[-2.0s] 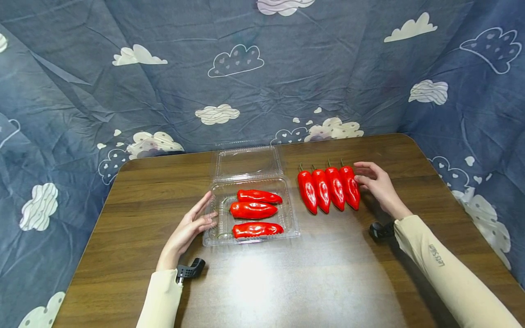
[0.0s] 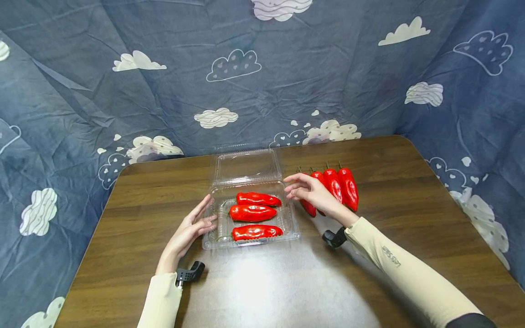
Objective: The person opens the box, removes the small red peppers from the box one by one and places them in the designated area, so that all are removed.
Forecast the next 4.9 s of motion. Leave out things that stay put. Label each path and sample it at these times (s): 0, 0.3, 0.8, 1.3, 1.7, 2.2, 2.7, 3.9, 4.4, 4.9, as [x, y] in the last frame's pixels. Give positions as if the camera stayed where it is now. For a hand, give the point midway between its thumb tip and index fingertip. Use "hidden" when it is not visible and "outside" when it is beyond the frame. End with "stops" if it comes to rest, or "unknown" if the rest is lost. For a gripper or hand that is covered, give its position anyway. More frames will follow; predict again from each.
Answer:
red pepper: [257, 232] [257, 232] [257, 232] [257, 232] [257, 232] [254, 234] [253, 233] [264, 211] [271, 206] [283, 200]
right hand: [296, 187] [288, 191] [274, 202] [266, 214] [260, 224] [258, 228] [258, 230] [269, 208] [276, 201] [288, 194]

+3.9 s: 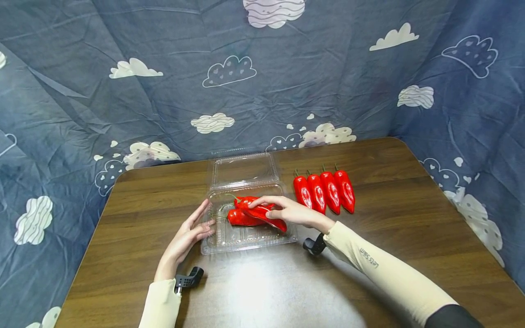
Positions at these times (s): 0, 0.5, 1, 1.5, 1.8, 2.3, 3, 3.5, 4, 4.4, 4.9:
red pepper: [262, 214] [268, 209] [280, 203] [296, 196] [301, 195] [310, 193] [325, 190] [332, 188] [343, 186] [348, 183] [358, 183]
right hand: [266, 211] [273, 203] [285, 197] [300, 189] [307, 188] [317, 185] [331, 183] [339, 180] [348, 177] [355, 176] [364, 175]

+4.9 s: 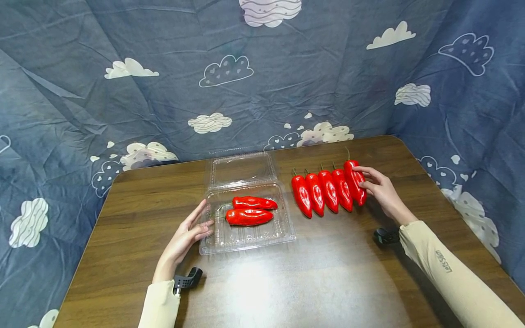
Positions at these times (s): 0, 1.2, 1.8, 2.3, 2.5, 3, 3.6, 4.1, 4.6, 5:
right hand: [362, 174] [363, 179] [365, 178] [370, 172] [367, 171] [344, 172] [318, 177] [303, 180] [285, 184] [273, 189]

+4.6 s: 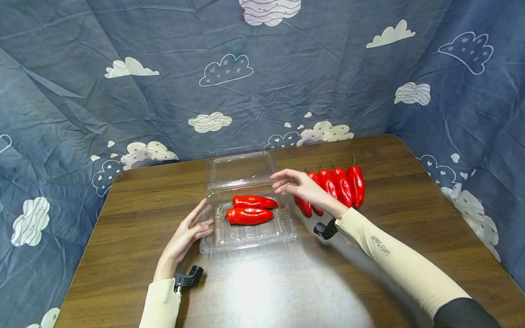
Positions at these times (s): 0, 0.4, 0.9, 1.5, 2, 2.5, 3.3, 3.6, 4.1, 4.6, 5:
red pepper: [249, 216] [249, 216] [249, 216] [249, 216] [248, 217] [247, 226] [247, 230] [249, 229] [250, 218] [255, 211] [261, 206]
right hand: [285, 183] [273, 188] [263, 194] [256, 196] [251, 207] [251, 216] [249, 226] [250, 225] [254, 216] [258, 207] [264, 202]

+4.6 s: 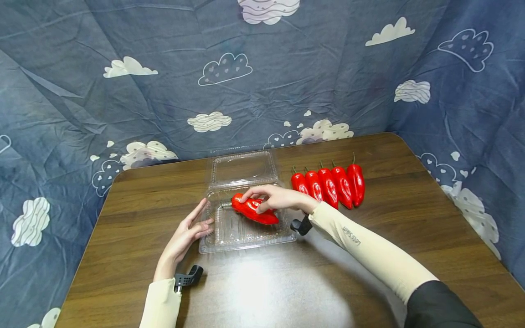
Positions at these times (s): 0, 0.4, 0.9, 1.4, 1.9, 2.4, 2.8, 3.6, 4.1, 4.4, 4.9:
red pepper: [254, 210] [261, 206] [273, 197] [288, 192] [304, 192] [316, 190] [329, 188] [347, 185] [358, 181] [364, 180] [371, 177]
right hand: [257, 206] [263, 201] [275, 191] [291, 184] [306, 183] [321, 181] [334, 178] [351, 175] [362, 171] [368, 170] [375, 168]

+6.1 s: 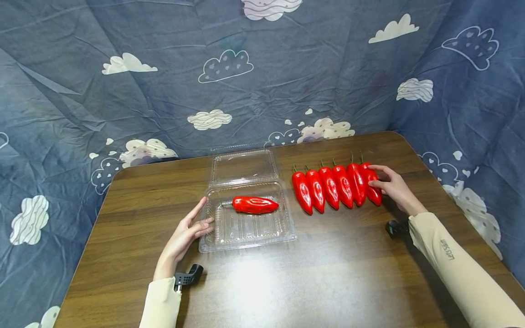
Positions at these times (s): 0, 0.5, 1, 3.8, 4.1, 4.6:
right hand: [375, 173] [378, 171] [376, 163] [273, 181] [266, 187] [261, 195]

